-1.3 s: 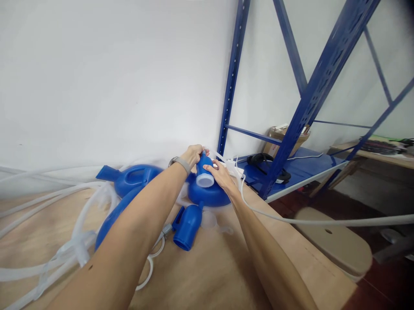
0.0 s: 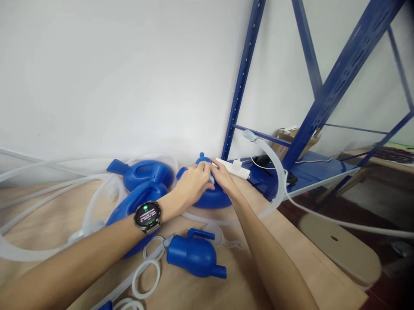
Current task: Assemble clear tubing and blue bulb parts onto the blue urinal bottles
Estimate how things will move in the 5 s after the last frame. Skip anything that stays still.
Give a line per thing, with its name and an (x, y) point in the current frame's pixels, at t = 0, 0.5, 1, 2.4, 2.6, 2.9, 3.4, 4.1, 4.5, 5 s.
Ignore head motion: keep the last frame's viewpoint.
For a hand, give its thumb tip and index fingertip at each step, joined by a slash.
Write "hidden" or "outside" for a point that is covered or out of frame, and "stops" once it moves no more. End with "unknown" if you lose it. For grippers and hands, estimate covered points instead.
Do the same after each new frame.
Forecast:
blue urinal bottle: (212, 197) (212, 197) (212, 197) (212, 197) (212, 197) (212, 197) (211, 192) (211, 183) stops
white plastic ring: hidden hidden (206, 179) (205, 174) (199, 183) (189, 198) (169, 228) stops
blue urinal bottle: (133, 211) (133, 211) (133, 211) (133, 211) (133, 211) (133, 211) (133, 211) (133, 211) (120, 221) (129, 207)
left hand: (211, 185)/(209, 171) (212, 185)/(207, 177) (208, 190)/(206, 187) (209, 186)/(210, 193) (200, 210)/(197, 216) (183, 221)/(180, 214) (210, 181)/(215, 160) (188, 175)/(189, 158) (132, 231)/(137, 190) (126, 217)/(144, 181)

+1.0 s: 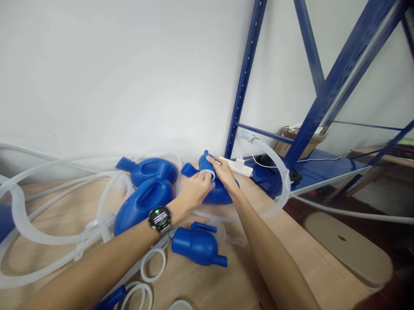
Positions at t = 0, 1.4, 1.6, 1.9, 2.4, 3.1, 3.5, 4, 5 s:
blue urinal bottle: (217, 193) (217, 193) (217, 193) (217, 193) (212, 187) (214, 179) stops
white plastic ring: (208, 175) (207, 170) (201, 179) (192, 193) (173, 220) stops
blue urinal bottle: (142, 205) (142, 205) (142, 205) (142, 205) (142, 205) (142, 205) (131, 209) (139, 198) (142, 198)
left hand: (211, 185)/(208, 184) (212, 182)/(212, 188) (203, 204)/(200, 209) (186, 214)/(184, 208) (212, 177)/(217, 158) (192, 171)/(192, 155) (140, 222)/(143, 185) (134, 210)/(150, 178) (153, 195)/(156, 177)

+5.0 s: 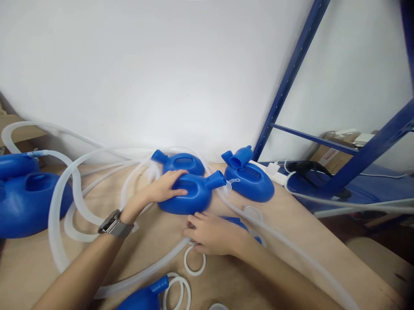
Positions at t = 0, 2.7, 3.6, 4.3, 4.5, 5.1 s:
blue urinal bottle: (185, 194) (177, 197) stops
blue urinal bottle: (31, 203) (87, 149) (132, 176) (132, 179) (133, 179) (139, 178)
blue bulb part: (17, 165) (70, 95) (129, 145) (128, 145) (128, 145) (134, 148)
clear corrugated tube: (82, 207) (123, 166) (147, 188) (147, 188) (146, 187) (150, 198)
left hand: (187, 191)/(188, 173) (105, 103)/(87, 74) (147, 154)/(154, 136) (146, 152)/(150, 135) (146, 153)/(151, 136) (150, 154)/(155, 139)
right hand: (193, 248)/(187, 236) (160, 187)/(156, 162) (167, 138)/(165, 138) (173, 142)/(169, 142) (165, 140)/(162, 140) (149, 155)/(168, 153)

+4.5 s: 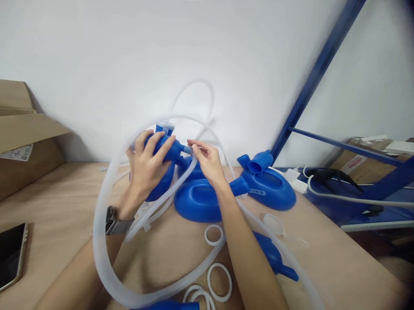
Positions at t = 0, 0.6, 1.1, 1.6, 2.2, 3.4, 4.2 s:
blue urinal bottle: (162, 182) (168, 181) (171, 181) (169, 184) (166, 189) (147, 177) (147, 174)
blue bulb part: (163, 147) (168, 150) (167, 152) (165, 151) (175, 162) (174, 162) (177, 168)
clear corrugated tube: (172, 190) (176, 202) (172, 202) (176, 200) (161, 205) stops
left hand: (168, 154)/(174, 137) (172, 156)/(179, 140) (174, 158)/(178, 142) (171, 160)/(176, 141) (179, 170)/(192, 163) (184, 175)/(187, 161) (179, 177)/(184, 163)
right hand: (190, 143)/(184, 142) (174, 157)/(191, 155) (174, 156)/(189, 157) (185, 144)/(190, 152) (194, 158)/(180, 149) (192, 148)/(186, 151) (224, 135)/(203, 141)

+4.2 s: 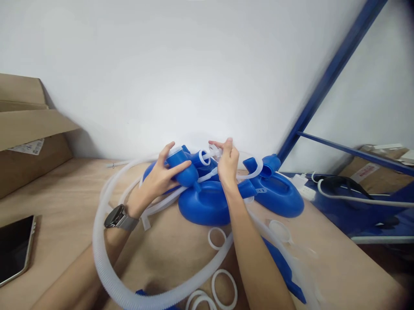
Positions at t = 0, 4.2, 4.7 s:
blue urinal bottle: (206, 204) (215, 202) (208, 205)
blue urinal bottle: (153, 172) (67, 186) (67, 186)
blue bulb part: (183, 168) (36, 161) (36, 161)
blue bulb part: (152, 300) (152, 300) outside
white plastic ring: (204, 157) (172, 272) (172, 272)
right hand: (233, 136)/(209, 142) (199, 202)/(194, 195) outside

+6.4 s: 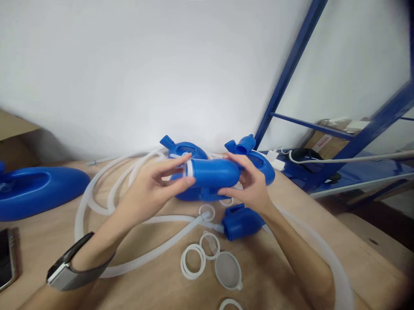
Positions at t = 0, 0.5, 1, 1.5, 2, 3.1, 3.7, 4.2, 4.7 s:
blue bulb part: (215, 173) (211, 155) (211, 155) (212, 158) (212, 161) (218, 172) (218, 176) (226, 181) (223, 182)
white plastic ring: (190, 171) (181, 154) (181, 151) (183, 157) (183, 160) (190, 172) (186, 174) (195, 179) (194, 182)
left hand: (196, 178)/(193, 156) (187, 158)/(184, 143) (187, 158)/(184, 140) (189, 168)/(187, 143) (189, 173)/(188, 146) (192, 188)/(198, 156) (184, 195)/(195, 156) (190, 196)/(210, 169) (193, 199)/(209, 166)
right hand: (215, 193)/(218, 158) (210, 173)/(218, 140) (211, 173)/(219, 143) (211, 176)/(219, 145) (211, 177)/(217, 147) (225, 174)/(212, 157) (229, 194)/(209, 158) (235, 163)/(211, 167) (237, 151)/(213, 181)

